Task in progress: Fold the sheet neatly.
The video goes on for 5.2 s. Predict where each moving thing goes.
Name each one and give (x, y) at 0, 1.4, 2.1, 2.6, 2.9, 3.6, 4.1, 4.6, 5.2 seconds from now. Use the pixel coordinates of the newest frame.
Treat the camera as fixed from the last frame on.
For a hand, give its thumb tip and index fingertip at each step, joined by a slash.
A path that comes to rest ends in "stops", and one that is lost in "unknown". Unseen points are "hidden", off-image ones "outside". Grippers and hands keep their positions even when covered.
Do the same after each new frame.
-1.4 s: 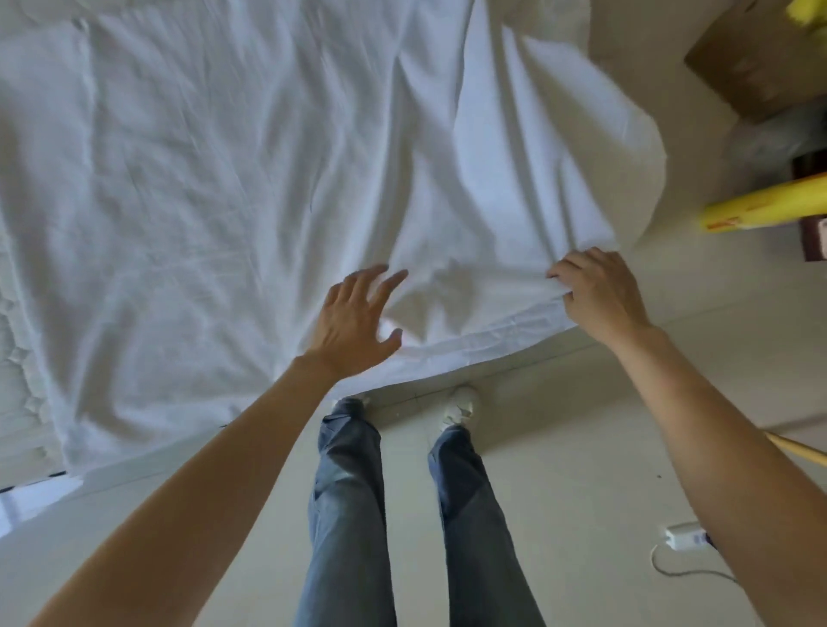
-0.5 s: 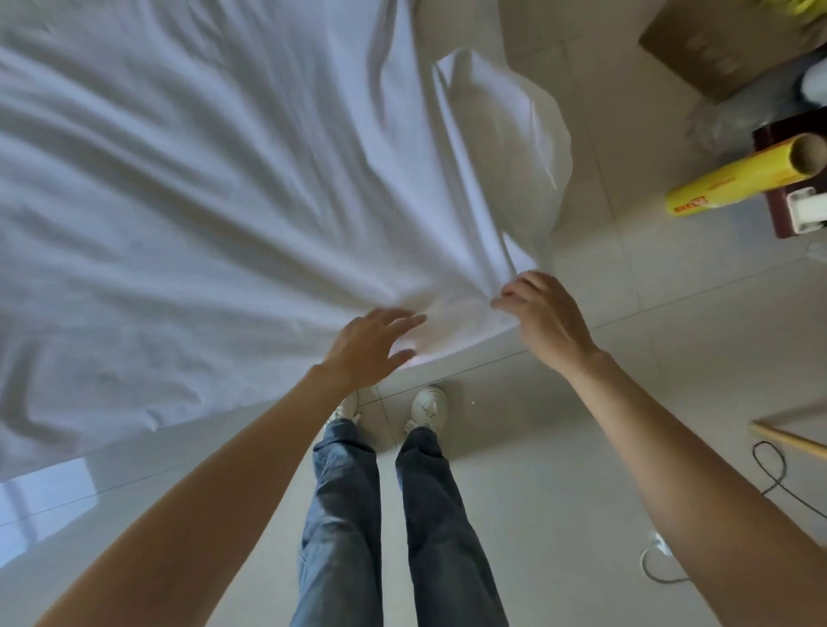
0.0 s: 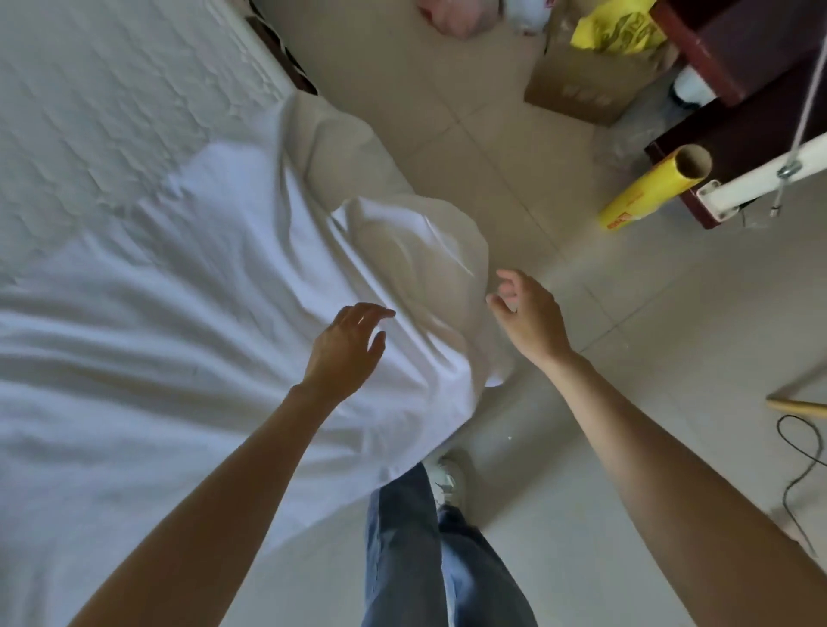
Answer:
white bed sheet: (207, 362) (207, 362) (262, 323) (264, 333) (257, 334) (254, 324) (289, 288) (289, 288) (278, 253)
left hand: (380, 331)/(391, 310) (445, 235)/(457, 220) (400, 204)/(401, 218) (371, 194)/(383, 184) (379, 189)/(373, 203) (383, 163)/(389, 170) (436, 89)/(438, 54) (356, 130)/(352, 116) (352, 110)/(350, 111)
right hand: (491, 295)/(499, 272) (532, 275)/(543, 260) (419, 194)/(421, 185) (412, 213)/(410, 185) (420, 211)/(415, 217) (432, 165)/(431, 167) (472, 30)/(468, 25) (392, 122)/(392, 120) (373, 123)/(362, 103)

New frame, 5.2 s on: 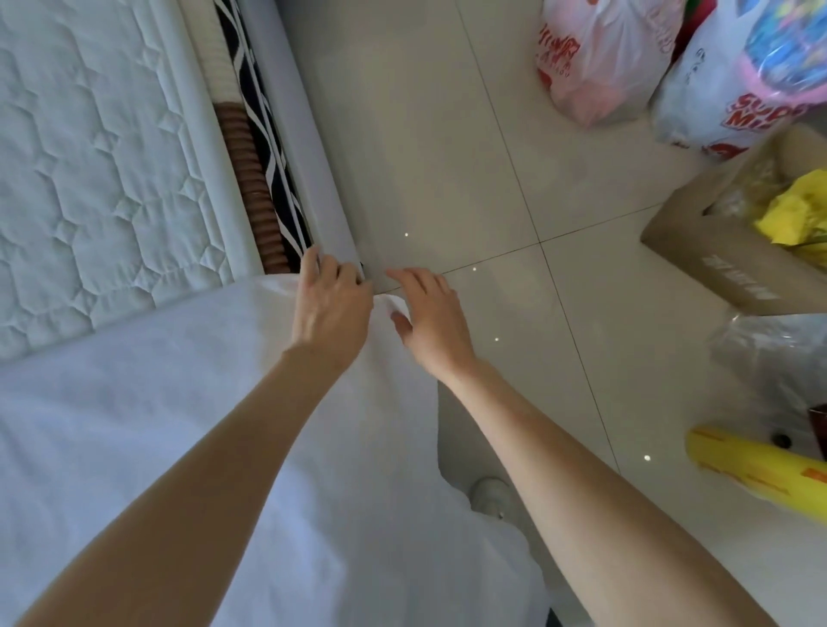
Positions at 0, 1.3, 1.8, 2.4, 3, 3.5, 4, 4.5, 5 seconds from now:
white bed sheet: (174, 498) outside outside outside outside outside outside outside outside
left hand: (364, 298)/(363, 292) outside outside outside outside outside outside outside outside
right hand: (397, 312)/(389, 274) outside outside outside outside outside outside outside outside

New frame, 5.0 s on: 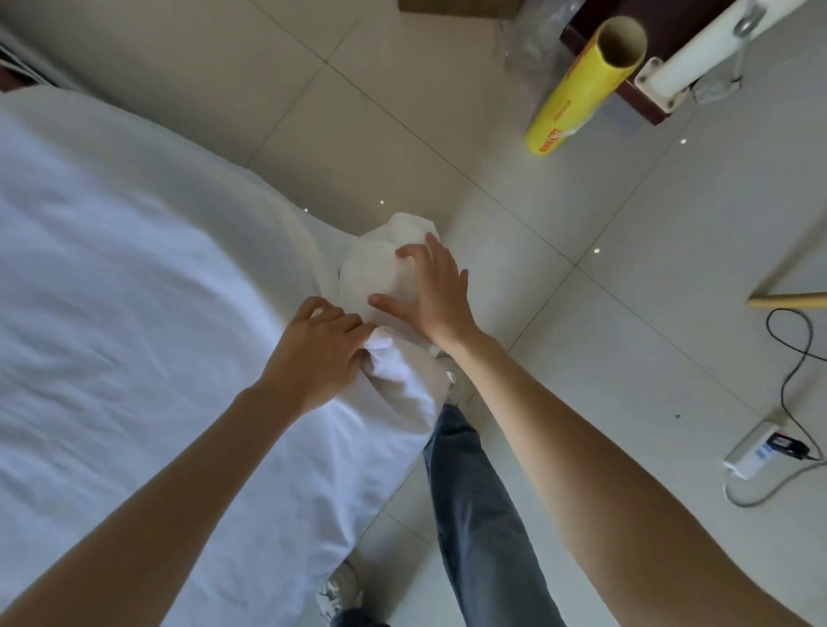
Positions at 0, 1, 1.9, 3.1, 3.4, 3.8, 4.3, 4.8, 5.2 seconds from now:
white bed sheet: (149, 375) outside outside outside outside outside outside outside (21, 515)
left hand: (355, 343)/(361, 341) (78, 395)/(110, 361) (66, 409)/(32, 357) outside outside/(41, 616) outside outside outside outside
right hand: (367, 298)/(397, 255) (267, 478)/(227, 443) (144, 465)/(169, 406) (74, 624)/(53, 557) outside outside outside outside outside

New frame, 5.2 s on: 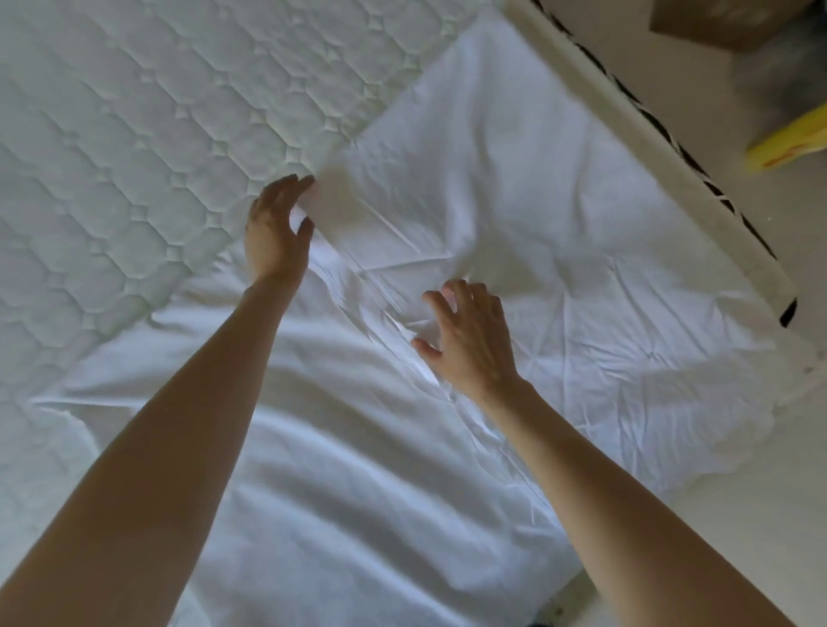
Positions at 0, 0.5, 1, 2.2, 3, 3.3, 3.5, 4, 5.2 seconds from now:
white bed sheet: (426, 343) (412, 355) (415, 367) (386, 474) (336, 486) (337, 463) (327, 460) (333, 452) (269, 481)
left hand: (303, 217)/(308, 181) (270, 281)/(287, 265) (319, 304)/(318, 258) (145, 549)/(205, 517) (160, 546)/(134, 512) (89, 400)/(97, 380) (166, 429)/(177, 426) (168, 390)/(159, 378) (85, 439)/(72, 409)
right hand: (421, 344)/(437, 307) (443, 382)/(428, 359) (498, 468)/(464, 392) outside outside (215, 486)/(212, 451) (189, 430)/(156, 385) (212, 413)/(184, 386) (192, 495)/(181, 469)

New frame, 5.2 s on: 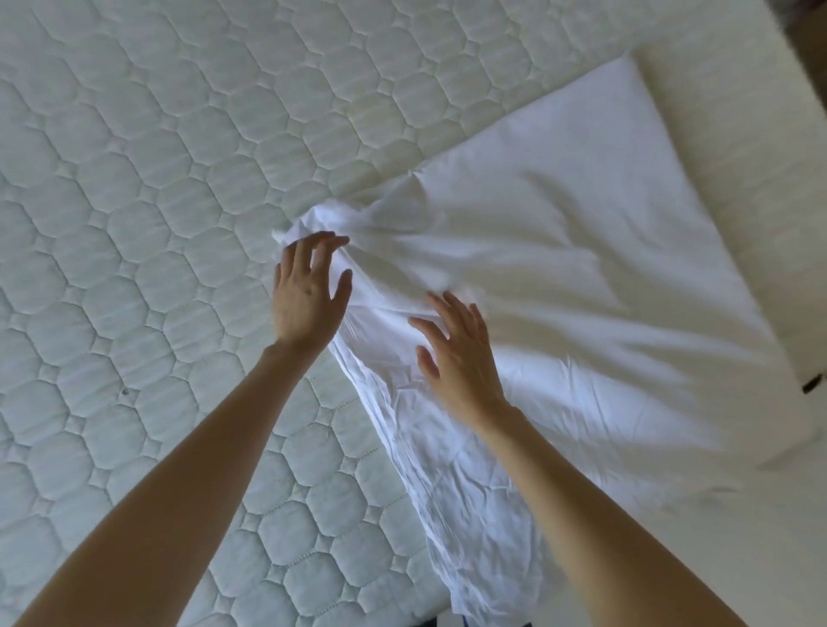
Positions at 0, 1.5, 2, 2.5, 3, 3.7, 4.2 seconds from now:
white bed sheet: (549, 330) (545, 283) (554, 322) (621, 351) (663, 386) (593, 356) (604, 367)
left hand: (345, 269)/(341, 238) (485, 148)/(469, 123) (614, 300)/(602, 253) (735, 482)/(713, 439) (726, 482)/(756, 473) (634, 533)/(623, 515) (578, 592)/(590, 577)
right hand: (425, 343)/(417, 319) (637, 58)/(624, 57) (679, 290)/(669, 260) (818, 412)/(810, 398) outside (693, 471)/(682, 480) (694, 496)/(685, 496)

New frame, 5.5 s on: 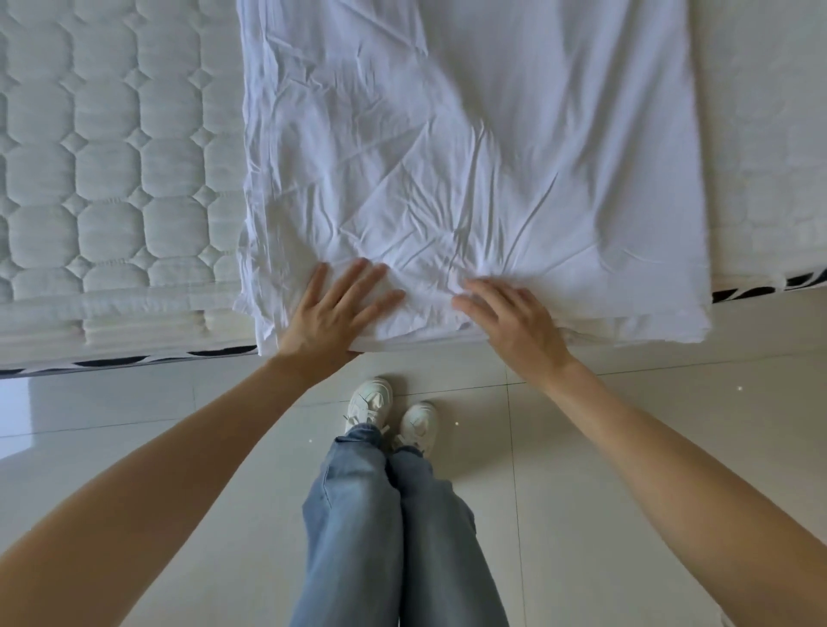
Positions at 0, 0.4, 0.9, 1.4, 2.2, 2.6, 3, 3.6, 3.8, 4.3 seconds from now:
white bed sheet: (472, 136) (479, 114) (507, 53) (510, 36) (477, 104) (484, 75) (489, 17) outside outside outside
left hand: (361, 355)/(397, 286) (325, 307)/(376, 268) (313, 241)/(368, 208) (324, 165)/(366, 130) (274, 324)/(325, 273) (264, 265)/(311, 235) (360, 205)/(398, 127) outside outside outside
right hand: (497, 306)/(465, 295) (501, 320)/(489, 277) (630, 265)/(600, 239) (580, 241)/(552, 180) (434, 303)/(393, 270) (444, 258)/(416, 235) (477, 201)/(442, 161) outside outside outside

